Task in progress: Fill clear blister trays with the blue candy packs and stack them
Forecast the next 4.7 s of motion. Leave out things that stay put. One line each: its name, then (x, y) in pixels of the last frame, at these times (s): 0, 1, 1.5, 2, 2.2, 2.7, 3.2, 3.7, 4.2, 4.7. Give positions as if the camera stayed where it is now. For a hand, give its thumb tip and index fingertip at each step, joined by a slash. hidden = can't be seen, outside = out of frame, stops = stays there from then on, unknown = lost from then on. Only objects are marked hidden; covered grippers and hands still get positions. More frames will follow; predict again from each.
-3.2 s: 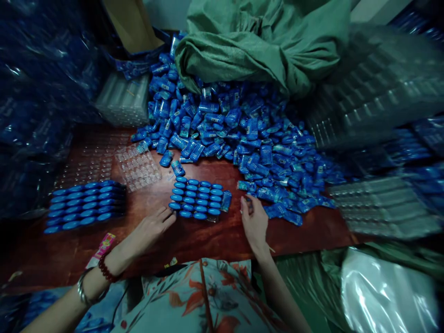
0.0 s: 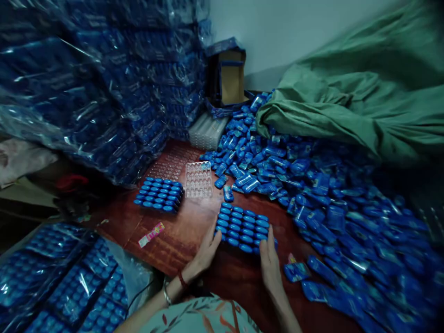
blister tray full of blue candy packs: (242, 228) (153, 186) (151, 182) (151, 167) (153, 163) (156, 160) stops
stack of filled blister trays: (159, 196) (159, 196) (157, 194) (156, 180) (158, 175) (161, 171) stops
clear blister tray: (198, 179) (201, 179) (232, 225) (232, 225) (232, 225) (232, 225) (233, 233) (236, 248) (247, 251) (247, 251)
clear blister tray: (171, 165) (171, 165) (175, 162) (196, 186) (197, 191) (200, 191) stops
right hand: (264, 241)/(270, 224) (183, 170)/(181, 162) (177, 173)/(173, 167) (204, 192)/(201, 183) (208, 198)/(205, 190) (157, 193)/(171, 181) (231, 245)/(227, 226) (253, 251)/(240, 239) (296, 201)/(303, 193) (283, 236)/(276, 221)

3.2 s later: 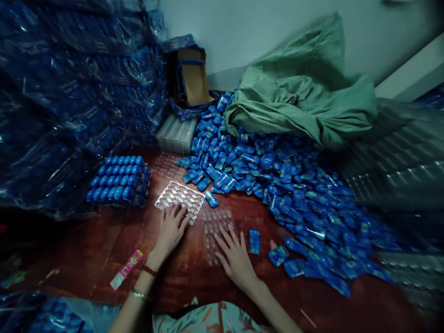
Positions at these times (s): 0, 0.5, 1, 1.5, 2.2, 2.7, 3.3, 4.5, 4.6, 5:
clear blister tray: (220, 236) (228, 256) (247, 265) stops
blue candy pack: hidden hidden hidden hidden (221, 226) (227, 224) (215, 235) hidden hidden hidden
blue candy pack: hidden hidden hidden hidden hidden (276, 241) (262, 242) (252, 253) (250, 248) (251, 248)
left hand: (187, 218)/(186, 210) (231, 195)/(227, 177) (240, 190)/(237, 178) (216, 221)/(222, 205) (224, 248)/(222, 233) (228, 230)/(230, 221) (212, 234)/(208, 226) (215, 249)/(220, 250) (214, 246)/(220, 246) (219, 248)/(226, 243)
right hand: (221, 252)/(214, 233) (243, 252)/(228, 244) (269, 193)/(273, 184) (265, 228)/(256, 215) (249, 232)/(244, 225) (262, 241)/(260, 226) (248, 243)/(242, 237) (242, 258)/(239, 248) (239, 252)/(236, 243) (232, 240)/(227, 239)

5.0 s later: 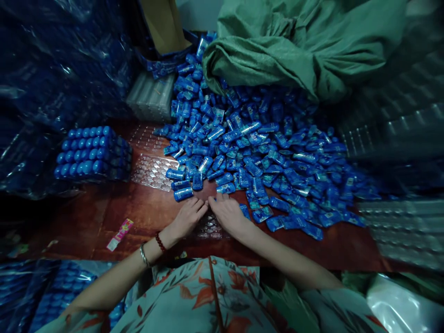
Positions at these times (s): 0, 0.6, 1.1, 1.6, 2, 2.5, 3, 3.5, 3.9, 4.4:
blue candy pack: (245, 212) (245, 212) (245, 212) (245, 212) (245, 212) (245, 213) (223, 222) (222, 223) (224, 213) (222, 216)
blue candy pack: (183, 193) (184, 193) (200, 217) (206, 211) (211, 206) stops
blue candy pack: (226, 188) (224, 190) (230, 219) (224, 216) (224, 209) stops
blue candy pack: hidden hidden (184, 187) (184, 187) (184, 187) (185, 190) (199, 222) (205, 216) (210, 211) (209, 213)
left hand: (203, 211)/(210, 206) (189, 194)/(182, 188) (192, 225)/(196, 211) (205, 223)/(214, 216) (188, 209)/(193, 198) (184, 191)/(180, 187) (190, 230)/(196, 220) (201, 233)/(211, 222) (204, 218)/(213, 210) (205, 180)/(196, 167)
right hand: (216, 203)/(212, 203) (230, 191)/(226, 185) (236, 226)/(233, 219) (223, 219)/(216, 215) (236, 217)/(230, 205) (241, 217)/(240, 206) (231, 232)/(225, 229) (226, 232)/(217, 228) (229, 220)/(219, 213) (256, 221)/(246, 211)

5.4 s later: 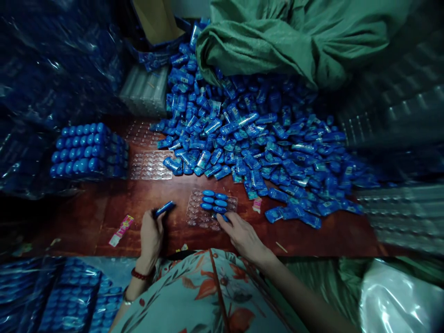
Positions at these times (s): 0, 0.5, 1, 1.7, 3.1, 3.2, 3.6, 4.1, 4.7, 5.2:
clear blister tray: (212, 211) (212, 211) (209, 203) (209, 200) (204, 198) stops
blue candy pack: (164, 210) (200, 216) hidden hidden hidden hidden hidden hidden hidden (199, 197)
blue candy pack: (223, 217) (221, 216) (218, 209) (218, 204) hidden hidden hidden hidden hidden (212, 198)
left hand: (161, 211)/(157, 209) (194, 222)/(204, 214) (203, 216)/(210, 211) (201, 198)/(208, 183) (202, 202)/(215, 187) (202, 202)/(215, 186) (200, 201)/(215, 186) (200, 201)/(212, 182) (219, 169)/(219, 164) (175, 190)/(171, 182)
right hand: (231, 225)/(214, 215) (227, 222)/(212, 214) (220, 215)/(208, 206) (226, 213)/(226, 200) (211, 205)/(208, 204) (213, 205)/(208, 203) (219, 204)/(211, 199) (207, 203)/(205, 203) (228, 171)/(220, 169) (244, 203)/(242, 196)

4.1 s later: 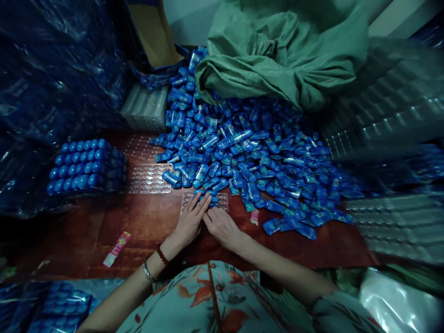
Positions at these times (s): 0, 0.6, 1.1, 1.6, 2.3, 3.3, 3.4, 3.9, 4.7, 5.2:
blue candy pack: hidden hidden (176, 205) (198, 222) (195, 223) (201, 218) stops
blue candy pack: hidden hidden (240, 217) (219, 222) (213, 220) stops
blue candy pack: hidden hidden (171, 179) (171, 179) (171, 179) (174, 174) (175, 175) (182, 231) (188, 235) (198, 227)
blue candy pack: hidden hidden hidden (249, 206) (249, 206) (247, 203) (247, 203) (235, 230) (221, 227) (212, 226)
left hand: (199, 216)/(211, 197) (217, 183)/(217, 178) (175, 206)/(172, 198) (189, 229)/(198, 225) (193, 230)/(203, 222) (181, 177)/(172, 167) (180, 176)/(174, 166) (178, 232)/(175, 225) (184, 240)/(188, 228) (192, 233)/(197, 221)
right hand: (206, 218)/(204, 218) (226, 185)/(218, 183) (242, 217)/(240, 211) (221, 227)/(212, 222) (217, 225)/(207, 225) (246, 203)/(259, 198) (242, 205)/(252, 197) (236, 227)/(239, 221) (218, 233)/(204, 225) (220, 232)/(209, 222)

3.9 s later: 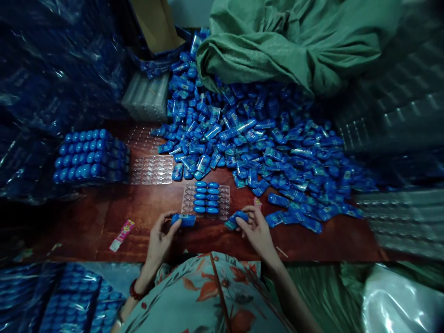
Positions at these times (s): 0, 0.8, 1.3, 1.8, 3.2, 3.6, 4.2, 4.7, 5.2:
blue candy pack: (183, 220) (189, 224) (199, 216) hidden (202, 213) (202, 213) hidden hidden hidden
blue candy pack: (236, 220) (222, 218) (213, 216) (216, 217) (215, 215) (215, 215) hidden hidden hidden
blue candy pack: (188, 169) (188, 169) (188, 169) (188, 169) (177, 193) (186, 216) outside (364, 270) (332, 251)
left hand: (179, 220)/(176, 214) (185, 229)/(189, 217) (193, 223)/(198, 211) (198, 219)/(204, 220) (171, 191)/(171, 189) (180, 216)/(181, 207) (362, 304)/(349, 293) (340, 273)/(325, 275) (313, 253)/(315, 246)
right hand: (237, 217)/(241, 212) (219, 223)/(205, 215) (221, 222)/(210, 212) (220, 220)/(208, 213) (246, 203)/(251, 197) (220, 227)/(218, 205) outside (363, 268)/(362, 261) (337, 251)/(333, 244)

